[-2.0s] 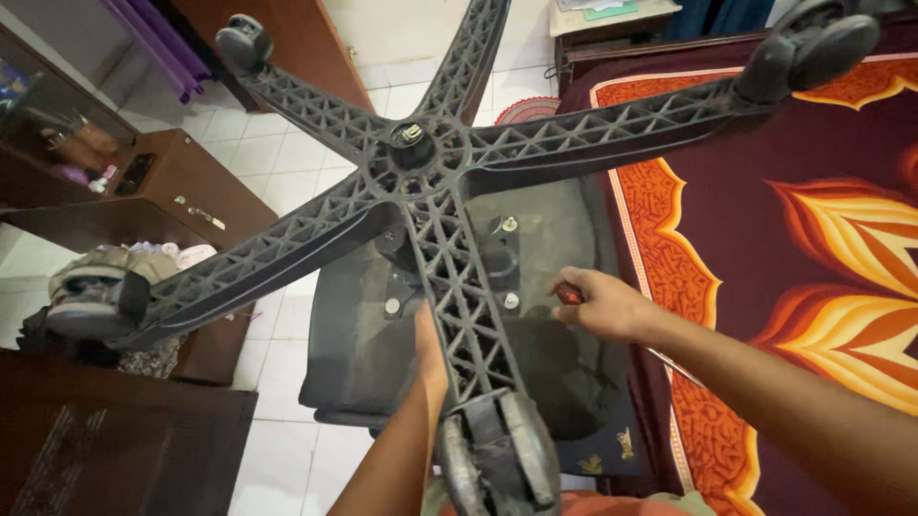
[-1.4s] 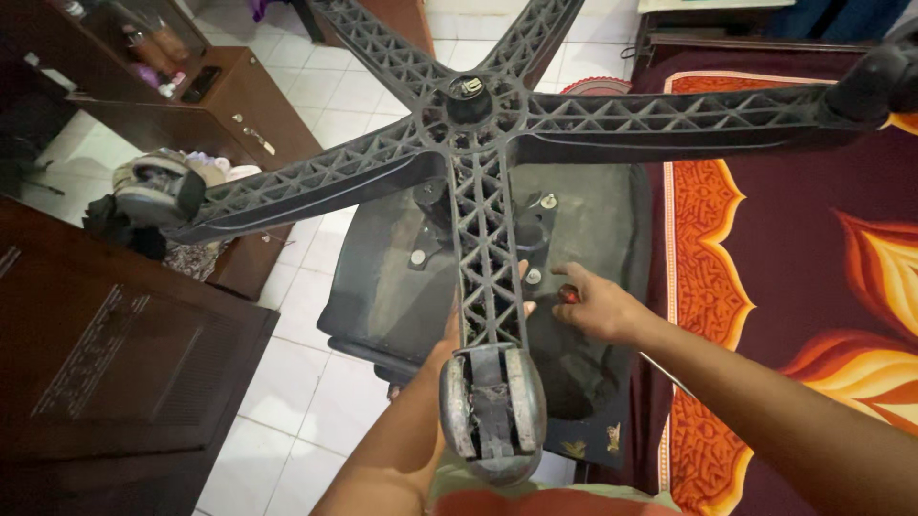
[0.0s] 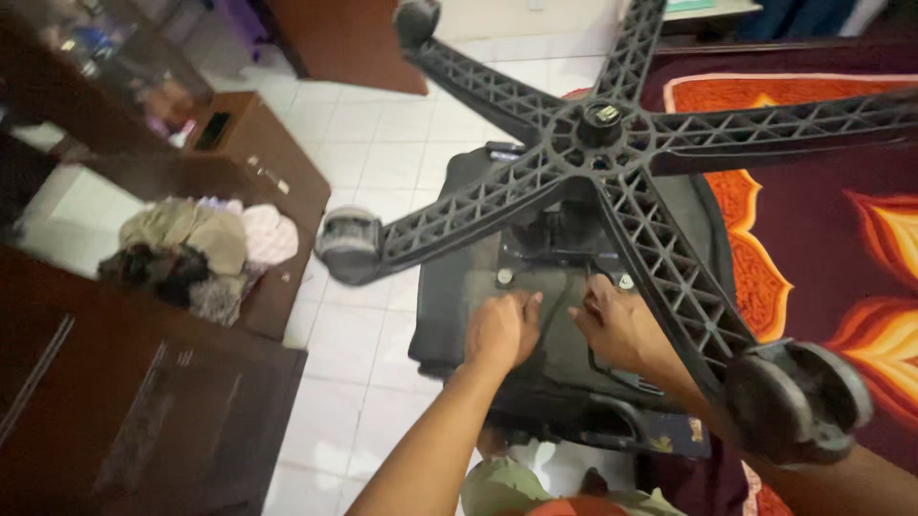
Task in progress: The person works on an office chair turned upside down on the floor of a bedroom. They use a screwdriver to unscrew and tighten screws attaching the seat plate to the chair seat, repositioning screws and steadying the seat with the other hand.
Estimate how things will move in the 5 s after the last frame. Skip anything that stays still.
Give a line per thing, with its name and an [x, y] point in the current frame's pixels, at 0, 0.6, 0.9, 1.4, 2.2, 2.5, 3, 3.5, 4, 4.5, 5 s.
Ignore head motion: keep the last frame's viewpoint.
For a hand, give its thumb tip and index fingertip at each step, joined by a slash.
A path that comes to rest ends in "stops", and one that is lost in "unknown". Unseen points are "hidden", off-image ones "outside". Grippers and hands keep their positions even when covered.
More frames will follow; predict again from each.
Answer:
red-handled screwdriver: [592, 302] [552, 322] [498, 322] [427, 299] [446, 267] [456, 239] [444, 184] [497, 155] [532, 151] [555, 134] [583, 133]
left hand: [537, 295]/[527, 310] [505, 321]/[496, 341] [447, 314]/[439, 337] [373, 285]/[370, 310] [416, 221]/[408, 243] [428, 192]/[419, 211] [417, 144]/[412, 162] [477, 103]/[473, 123] [538, 95]/[527, 115] [581, 69]/[570, 86] [611, 78]/[599, 93]
right hand: [572, 310]/[593, 301] [533, 330]/[548, 316] [476, 325]/[494, 320] [404, 298]/[427, 300] [429, 263]/[445, 268] [439, 230]/[455, 238] [431, 170]/[444, 186] [489, 137]/[496, 158] [528, 130]/[531, 157] [566, 111]/[556, 139] [597, 113]/[584, 140]

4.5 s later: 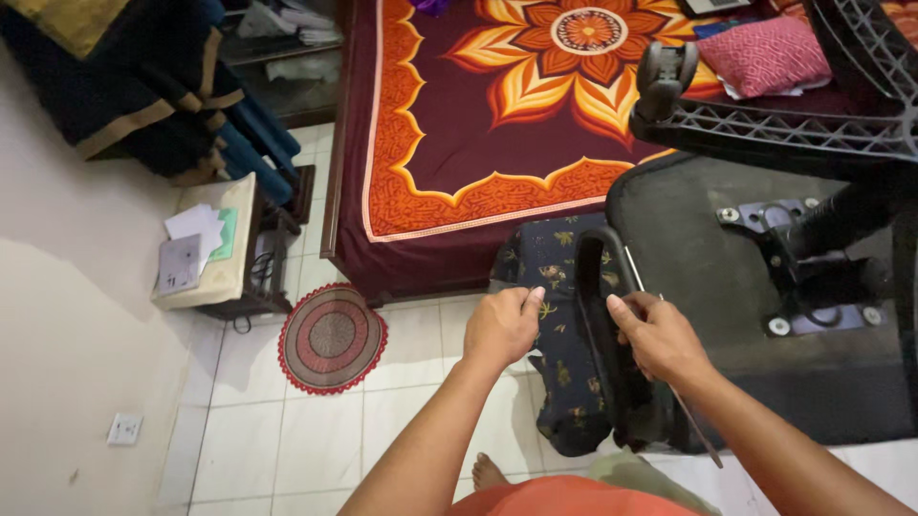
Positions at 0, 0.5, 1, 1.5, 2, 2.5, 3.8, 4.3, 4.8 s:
red-handled screwdriver: [638, 312] [627, 281] [634, 236] [657, 243] [662, 200] [676, 198] [721, 229] [725, 206] [708, 181]
left hand: [541, 289]/[531, 312] [534, 260]/[523, 282] [571, 188]/[557, 214] [608, 183]/[587, 205] [618, 163]/[600, 185] [660, 166]/[637, 184] [732, 122]/[735, 145] [710, 206]/[689, 234] [722, 214]/[707, 240]
right hand: [611, 301]/[615, 320] [605, 266]/[609, 287] [611, 221]/[618, 237] [638, 225]/[639, 250] [650, 179]/[709, 176] [667, 191]/[760, 169] [708, 213]/[724, 222] [708, 193]/[740, 195] [695, 172]/[727, 172]

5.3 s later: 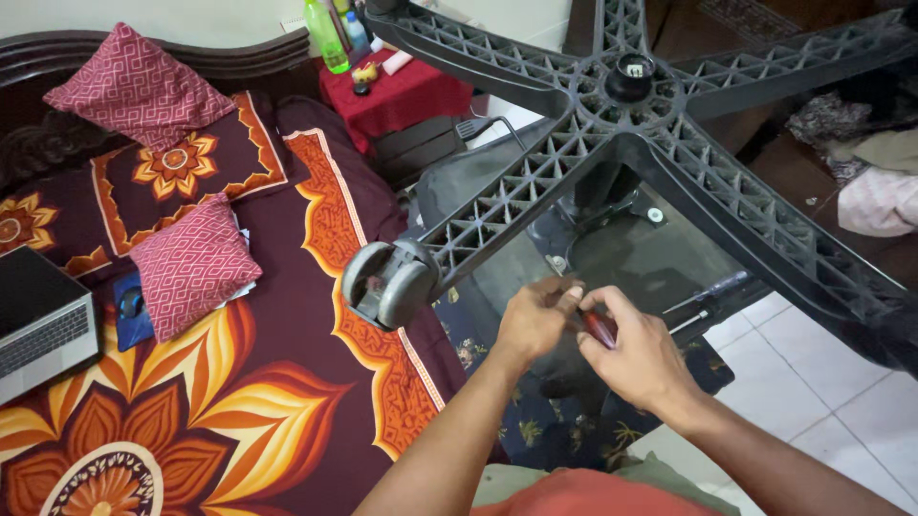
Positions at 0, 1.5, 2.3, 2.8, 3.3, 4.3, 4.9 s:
red-handled screwdriver: [594, 325] [613, 316] [608, 327] [601, 316] [588, 328] [585, 328] [579, 309]
left hand: [579, 290]/[575, 282] [574, 357]/[552, 304] [555, 329]/[544, 274] [550, 304]/[546, 263] [549, 314]/[543, 265] [551, 318]/[548, 270] [552, 324]/[549, 271]
right hand: [580, 333]/[590, 302] [615, 334]/[618, 302] [612, 348]/[611, 309] [604, 336]/[606, 302] [589, 349]/[595, 309] [584, 347]/[592, 309] [574, 318]/[582, 299]

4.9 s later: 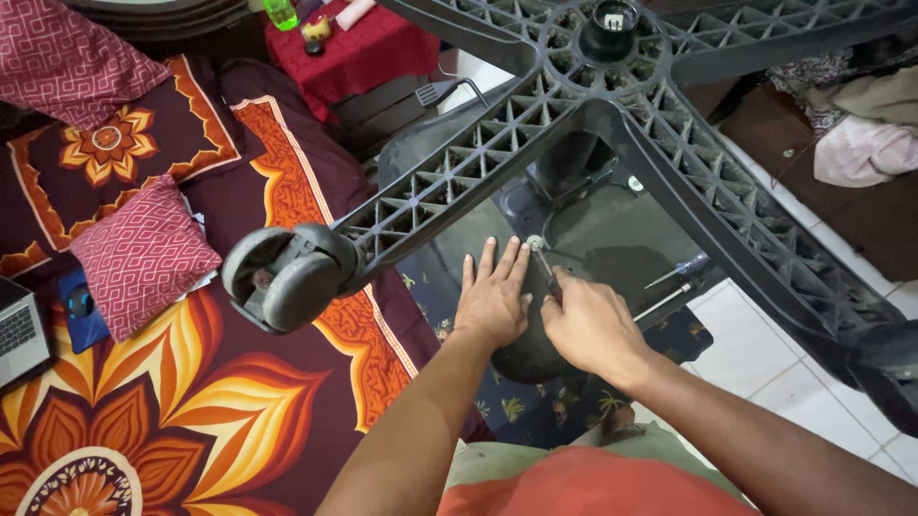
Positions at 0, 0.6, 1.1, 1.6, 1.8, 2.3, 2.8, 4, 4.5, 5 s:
red-handled screwdriver: [554, 287] [561, 254] [557, 295] [552, 275] [553, 271] [553, 263] [551, 277] [559, 290] [586, 314] [605, 311]
left hand: [527, 300]/[522, 244] [537, 289]/[524, 243] [528, 273]/[531, 241] [536, 272]/[531, 243] [541, 263]/[532, 245] [535, 260]/[529, 250] [529, 258]/[526, 243] [536, 258]/[527, 238] [534, 256]/[532, 235] [538, 250]/[526, 216]
right hand: [549, 298]/[557, 276] [559, 263]/[561, 241] [555, 322]/[562, 285] [545, 281]/[547, 274] [548, 277]/[547, 264] [549, 267]/[550, 260] [543, 291]/[546, 263] [560, 322]/[561, 276] [588, 336]/[590, 297] [601, 324]/[610, 300]

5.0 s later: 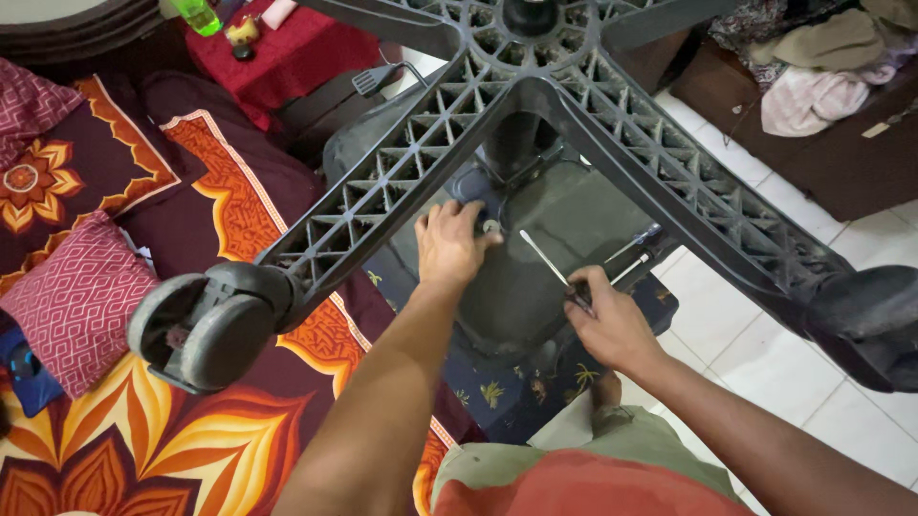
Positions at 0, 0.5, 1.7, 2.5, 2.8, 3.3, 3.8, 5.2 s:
red-handled screwdriver: [571, 290] [550, 281] [540, 264] [515, 241] [542, 237] [526, 248] [538, 239] [537, 232]
left hand: [497, 237]/[480, 204] [491, 258]/[488, 222] [494, 239]/[490, 223] [498, 240]/[489, 220] [501, 240]/[491, 215] [523, 232]/[533, 255] [531, 221]/[541, 241] [531, 214]/[537, 235]
right hand: [568, 304]/[574, 278] [543, 293]/[542, 268] [538, 276]/[540, 259] [515, 257]/[530, 242] [544, 219]/[561, 223] [542, 276]/[553, 259] [542, 247]/[568, 255] [545, 250]/[565, 228]

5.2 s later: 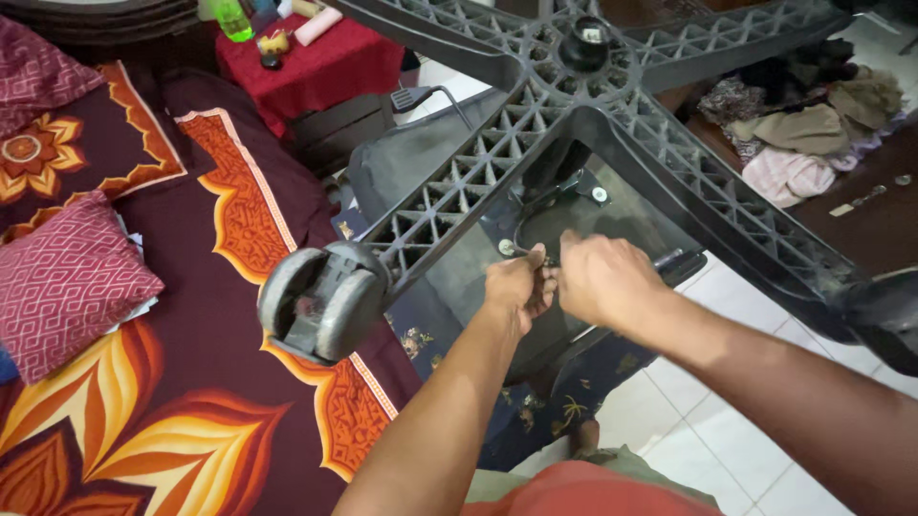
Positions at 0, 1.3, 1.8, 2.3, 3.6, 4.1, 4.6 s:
left hand: [542, 245]/[546, 265] [471, 237]/[448, 229] [460, 296]/[383, 264] [460, 298]/[385, 260] stops
right hand: [559, 277]/[579, 259] [556, 280]/[578, 275] [555, 277]/[577, 274] [554, 270]/[578, 272] [566, 277]/[566, 267] [546, 275]/[554, 274] [561, 278]/[562, 268]

